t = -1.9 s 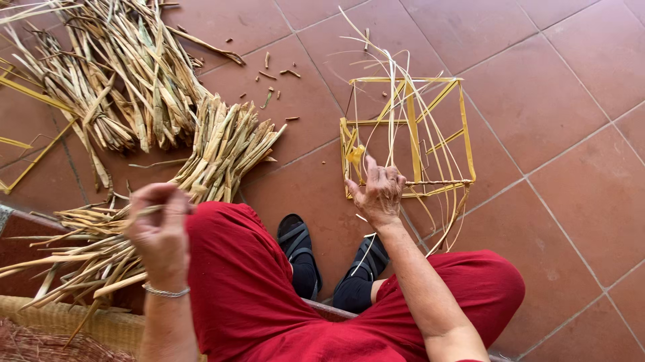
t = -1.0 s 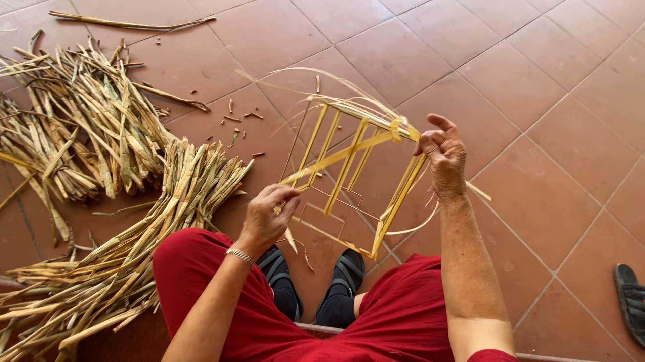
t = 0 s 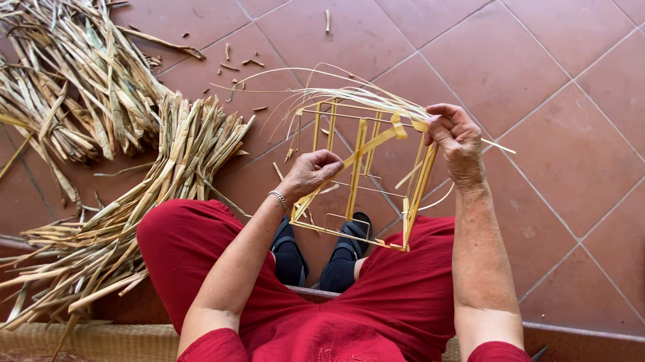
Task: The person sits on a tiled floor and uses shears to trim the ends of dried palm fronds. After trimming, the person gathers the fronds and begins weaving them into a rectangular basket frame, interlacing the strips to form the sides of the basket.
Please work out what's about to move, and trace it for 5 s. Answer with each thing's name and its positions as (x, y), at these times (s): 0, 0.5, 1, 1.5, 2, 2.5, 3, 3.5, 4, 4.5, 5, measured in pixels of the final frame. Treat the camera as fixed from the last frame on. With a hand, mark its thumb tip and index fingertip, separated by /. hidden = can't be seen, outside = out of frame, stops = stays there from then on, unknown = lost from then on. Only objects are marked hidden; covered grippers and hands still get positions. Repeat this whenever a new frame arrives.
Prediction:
yellow wire basket frame with attached strips: (363, 171) (355, 175) (359, 176) (352, 173) (347, 171) (349, 172) (348, 173) (347, 172) (350, 172) (348, 173) (344, 178)
left hand: (339, 166)/(341, 164) (336, 168)/(332, 165) (344, 165)/(343, 163) (334, 167)/(335, 169) (305, 150)/(302, 152) (282, 128)/(278, 127) (286, 120)/(283, 119) (294, 116)/(290, 120) (292, 123)/(290, 124) (302, 116)/(298, 119) (304, 117)/(296, 124)
right hand: (430, 122)/(430, 112) (422, 134)/(418, 126) (403, 142)/(411, 128) (409, 139)/(415, 118) (401, 146)/(417, 130) (399, 154)/(417, 135) (410, 146)/(416, 140) (407, 155)/(415, 144) (407, 157)/(414, 147) stops

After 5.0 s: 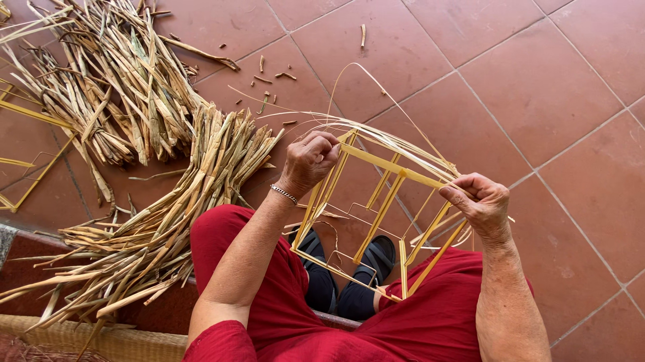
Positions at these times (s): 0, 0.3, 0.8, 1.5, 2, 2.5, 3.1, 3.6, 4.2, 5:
yellow wire basket frame with attached strips: (373, 209) (372, 208) (373, 205) (371, 207) (371, 209) (368, 212) (368, 219) (368, 220) (392, 144) (393, 142)
left hand: (337, 144)/(328, 151) (336, 144)/(326, 150) (332, 149)/(326, 153) (331, 148)/(326, 138) (327, 153)/(327, 151) (322, 155)/(325, 159) (322, 161)/(326, 159) (324, 168)/(322, 166) (359, 188)/(356, 186) (362, 203)/(361, 200)
right hand: (446, 189)/(450, 184) (445, 187)/(449, 185) (445, 188)/(448, 188) (443, 189)/(446, 190) (435, 191)/(437, 192) (428, 183)/(429, 198) (428, 178)/(433, 161) (411, 205)/(400, 199) (431, 172)/(433, 167) (410, 183)/(417, 185)

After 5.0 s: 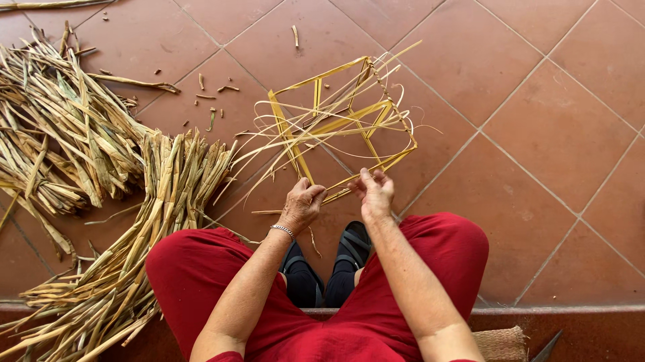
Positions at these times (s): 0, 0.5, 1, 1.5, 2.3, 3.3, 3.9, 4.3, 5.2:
yellow wire basket frame with attached strips: (341, 129) (342, 127) (342, 124) (332, 140) (346, 155) (357, 147) (350, 139) (357, 142) (337, 129)
left hand: (325, 193)/(324, 190) (323, 193)/(322, 179) (315, 191)/(310, 187) (313, 163)/(313, 155) (321, 165)/(330, 168) (319, 174)/(321, 175) (310, 158)/(309, 159) (294, 152)/(297, 163) (207, 183)/(222, 200)
right hand: (365, 163)/(373, 164) (342, 171)/(338, 170) (342, 167)/(336, 166) (364, 112)/(355, 110) (388, 109)/(381, 107) (360, 124)/(357, 128) (367, 145)/(361, 147) (365, 140)/(356, 150) (321, 197)/(338, 208)

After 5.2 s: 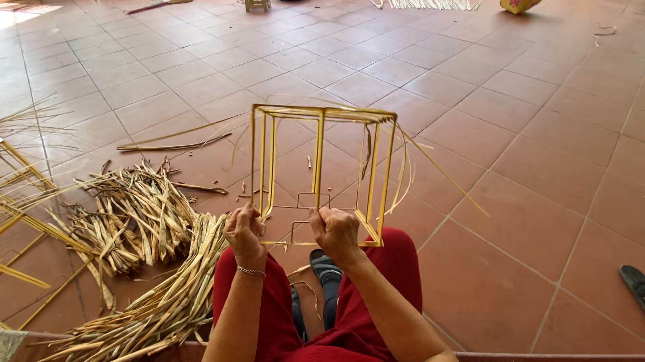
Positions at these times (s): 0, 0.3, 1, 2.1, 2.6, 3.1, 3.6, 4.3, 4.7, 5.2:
yellow wire basket frame with attached strips: (321, 173) (304, 157) (334, 177) (336, 175) (330, 170) (312, 167) (312, 180) (324, 214) (313, 222) (309, 236)
left hand: (247, 205)/(254, 215) (239, 197)/(245, 213) (261, 201)/(264, 218) (267, 205)/(272, 218) (254, 210)/(256, 226) (240, 210)/(249, 225) (241, 223)/(248, 237) (293, 228)/(292, 218) (328, 238)/(333, 241) (312, 245)/(319, 247)
right hand: (311, 208)/(323, 222) (317, 206)/(332, 188) (403, 165)/(407, 171) (409, 207)/(399, 219) (418, 212)/(409, 224) (399, 198)/(388, 209) (397, 217)/(384, 230) (347, 249)/(345, 255) (333, 261)/(334, 260) (346, 215)/(346, 216)

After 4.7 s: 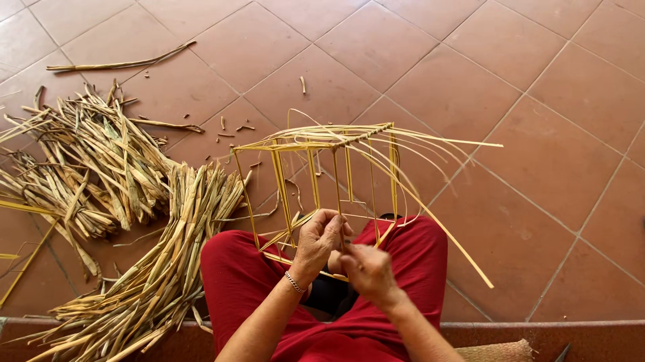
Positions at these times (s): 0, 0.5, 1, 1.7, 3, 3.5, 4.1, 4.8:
yellow wire basket frame with attached strips: (317, 196) (313, 212) (313, 212) (322, 202) (312, 210) (314, 202) stops
left hand: (339, 218)/(344, 219) (320, 230)/(328, 232) (315, 233)/(323, 239) (305, 212)/(315, 223) (258, 240)/(250, 228) (381, 241)/(386, 236) (373, 266)/(373, 260) (372, 245)/(370, 240)
right hand: (346, 249)/(346, 246) (359, 180)/(358, 179) (359, 211)/(359, 208) (384, 237)/(382, 233) (360, 224)/(363, 222) (379, 217)/(382, 214) (388, 216)/(382, 212) (383, 238)/(383, 217)

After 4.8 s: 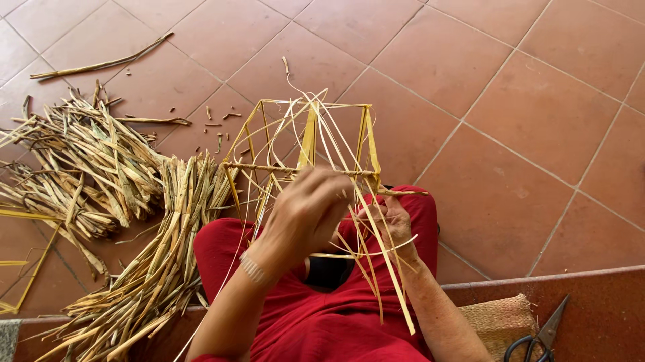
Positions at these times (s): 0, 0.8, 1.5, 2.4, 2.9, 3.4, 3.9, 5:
yellow wire basket frame with attached strips: (300, 176) (307, 172) (308, 176) (309, 173) (310, 176) (312, 173) (318, 174) (323, 169)
left hand: (349, 209)/(347, 204) (371, 191)/(369, 189) (374, 227)/(374, 219) (393, 232)/(377, 230) (389, 231)/(380, 236) (409, 239)/(389, 230) (321, 209)/(314, 208) (330, 203)/(325, 209)
right hand: (372, 207)/(371, 187) (416, 206)/(413, 206) (386, 171)/(386, 184) (387, 185)/(388, 195) (386, 153)/(389, 168) (390, 137)/(395, 148) (390, 136)/(399, 154) (341, 129)/(348, 142)

